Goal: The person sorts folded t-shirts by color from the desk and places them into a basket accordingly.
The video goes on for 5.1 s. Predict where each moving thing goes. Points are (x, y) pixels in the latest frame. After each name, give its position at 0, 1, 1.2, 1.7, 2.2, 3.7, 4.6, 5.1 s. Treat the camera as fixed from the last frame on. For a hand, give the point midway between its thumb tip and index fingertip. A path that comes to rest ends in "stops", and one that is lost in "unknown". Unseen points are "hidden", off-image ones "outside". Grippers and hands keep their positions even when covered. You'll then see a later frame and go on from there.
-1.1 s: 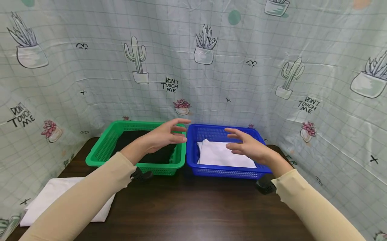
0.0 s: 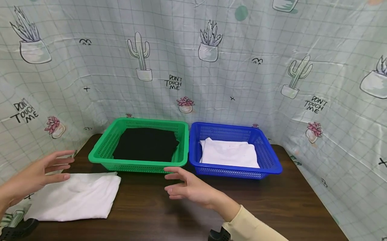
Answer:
folded white t-shirt: (76, 196) (89, 196) (99, 197) (107, 198) (108, 201) (226, 143) (233, 150) (232, 153)
left hand: (78, 160) (71, 183) (80, 183) (91, 185) (96, 190) (209, 133) (220, 142) (218, 147)
right hand: (168, 177) (145, 185) (144, 183) (137, 184) (131, 188) (241, 135) (247, 144) (245, 150)

